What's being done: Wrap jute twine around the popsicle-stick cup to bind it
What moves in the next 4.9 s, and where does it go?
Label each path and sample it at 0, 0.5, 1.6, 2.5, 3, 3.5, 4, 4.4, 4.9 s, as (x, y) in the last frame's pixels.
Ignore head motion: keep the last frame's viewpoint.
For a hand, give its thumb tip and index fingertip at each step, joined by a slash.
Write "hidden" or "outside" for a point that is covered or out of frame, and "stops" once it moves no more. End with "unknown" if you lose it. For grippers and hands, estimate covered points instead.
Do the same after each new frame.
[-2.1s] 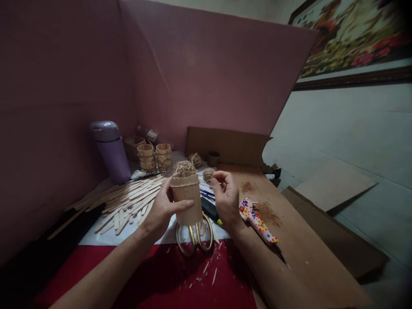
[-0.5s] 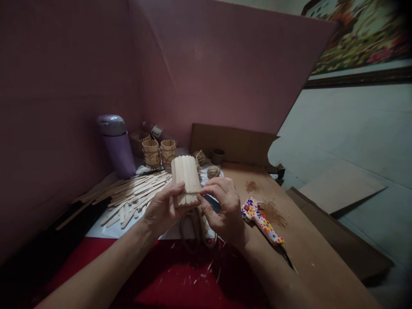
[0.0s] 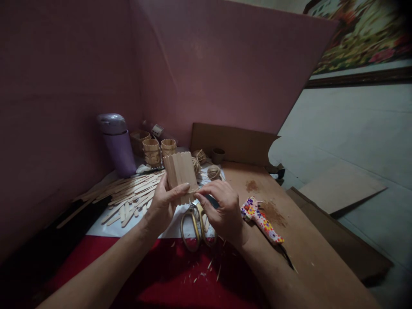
popsicle-stick cup with twine band: (181, 177) (182, 177) (186, 180) (188, 182) (184, 178) stops
left hand: (190, 184)/(183, 170) (191, 186)/(185, 170) (188, 186)/(190, 177) (182, 181)/(192, 180) (184, 185)/(184, 181) (182, 183)/(188, 179) (178, 178)/(190, 176) (185, 186)/(187, 168) (190, 187)/(187, 171)
right hand: (197, 194)/(197, 197) (200, 194)/(198, 200) (200, 203)/(190, 204) (204, 197)/(201, 196) (200, 196)/(198, 199) (203, 194)/(201, 196) (215, 181)/(217, 189) (203, 192)/(199, 194) (198, 196)/(196, 199)

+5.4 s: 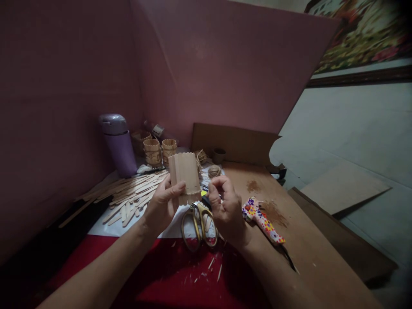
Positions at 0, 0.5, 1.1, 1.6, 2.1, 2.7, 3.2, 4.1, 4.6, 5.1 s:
popsicle-stick cup with twine band: (185, 177) (186, 178) (198, 186) (208, 183) (201, 186) (207, 190) (200, 181) (190, 189) (190, 188) (191, 191)
left hand: (189, 183)/(187, 167) (191, 187)/(189, 172) (205, 203)/(198, 172) (209, 205)/(197, 174) (202, 198)/(192, 174) (197, 201)/(192, 170) (193, 186)/(185, 167) (184, 186)/(189, 166) (194, 192)/(194, 173) (193, 185)/(195, 176)
right hand: (211, 187)/(208, 189) (203, 191)/(199, 193) (212, 178)/(216, 169) (218, 171)/(218, 169) (212, 186)/(205, 185) (252, 160)/(242, 172) (190, 196)/(204, 173) (184, 202)/(193, 181) (181, 202)/(198, 178) (180, 202)/(199, 183)

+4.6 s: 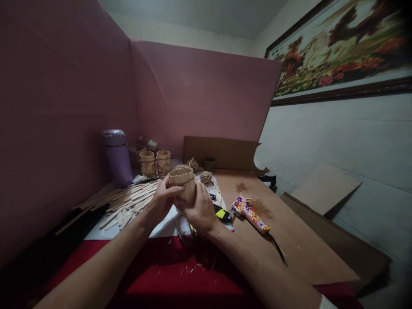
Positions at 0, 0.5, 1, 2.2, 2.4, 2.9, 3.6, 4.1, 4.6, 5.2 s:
popsicle-stick cup with twine band: (183, 186) (185, 189) (184, 191) (169, 182) (169, 184) (176, 190) (177, 192) (170, 183) (177, 183) (183, 190)
black and yellow utility knife: (219, 212) (219, 212) (219, 212) (219, 212) (201, 202) (203, 184) (207, 175) (210, 178) (197, 186) (215, 195)
left hand: (187, 187)/(186, 173) (185, 181)/(187, 176) (186, 184)/(187, 176) (176, 173)/(168, 168) (177, 175)/(169, 168) (183, 180)/(180, 173) (184, 180)/(183, 175) (173, 170)/(172, 169) (187, 182)/(177, 167) (176, 174)/(182, 172)
right hand: (176, 200)/(190, 180) (175, 200)/(191, 183) (175, 199)/(189, 186) (210, 176)/(209, 178) (201, 197)/(202, 196) (205, 189)/(202, 191) (205, 181)/(201, 177) (209, 183)/(210, 186) (193, 185)/(191, 185) (177, 188)/(180, 181)

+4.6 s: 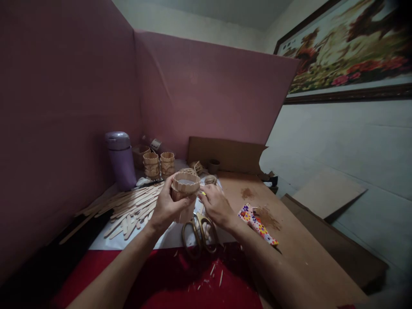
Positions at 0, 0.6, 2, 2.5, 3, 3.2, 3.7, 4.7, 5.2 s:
popsicle-stick cup with twine band: (185, 193) (190, 200) (192, 203) (193, 205) (194, 206) (194, 206) (194, 208) (199, 208) (198, 213)
black and yellow utility knife: (204, 195) (225, 209) stops
left hand: (195, 194)/(184, 175) (183, 183)/(189, 180) (194, 195)/(185, 174) (190, 191)/(187, 174) (188, 185)/(190, 183) (188, 186)/(189, 186) (197, 194)/(196, 187) (194, 195)/(192, 188) (201, 203)/(192, 177)
right hand: (199, 193)/(197, 191) (185, 200)/(186, 189) (189, 212)/(192, 190) (194, 208)/(193, 188) (196, 201)/(188, 194) (196, 200)/(187, 195) (199, 208)/(192, 190) (209, 216)/(196, 195) (212, 216)/(194, 198)

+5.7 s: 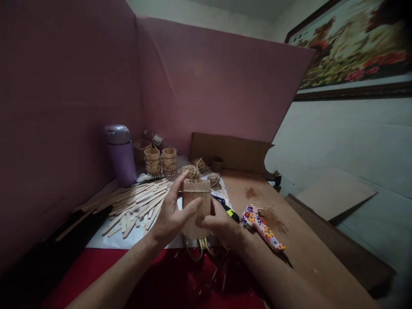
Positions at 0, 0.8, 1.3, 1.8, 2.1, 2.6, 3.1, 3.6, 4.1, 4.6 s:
popsicle-stick cup with twine band: (196, 208) (200, 206) (200, 207) (200, 205) (201, 204) (201, 204) (204, 201) (202, 205) stops
left hand: (200, 198)/(189, 171) (190, 188)/(193, 183) (190, 189)/(193, 196) (184, 185)/(186, 191) (190, 190)/(194, 194) (188, 188)/(190, 191) (194, 192)/(190, 191) (195, 198)/(193, 192) (192, 197)/(192, 192) (188, 196)/(193, 190)
right hand: (196, 223)/(191, 195) (193, 215)/(194, 187) (194, 218)/(193, 189) (195, 219)/(193, 190) (196, 218)/(193, 190) (195, 218)/(194, 187) (195, 215)/(199, 181) (196, 220)/(195, 186) stops

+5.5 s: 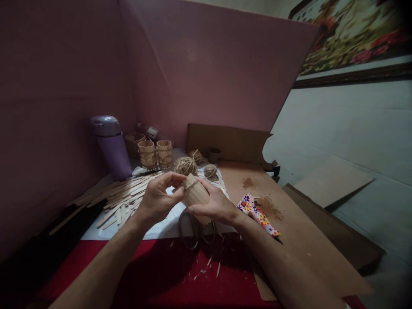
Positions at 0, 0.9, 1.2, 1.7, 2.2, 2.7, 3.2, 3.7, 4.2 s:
left hand: (186, 187)/(187, 182) (188, 186)/(186, 187) (187, 188)/(183, 190) (178, 179)/(181, 175) (187, 185)/(184, 188) (186, 186)/(184, 190) (173, 171)/(177, 184) (168, 174)/(172, 184) (186, 184)/(185, 182)

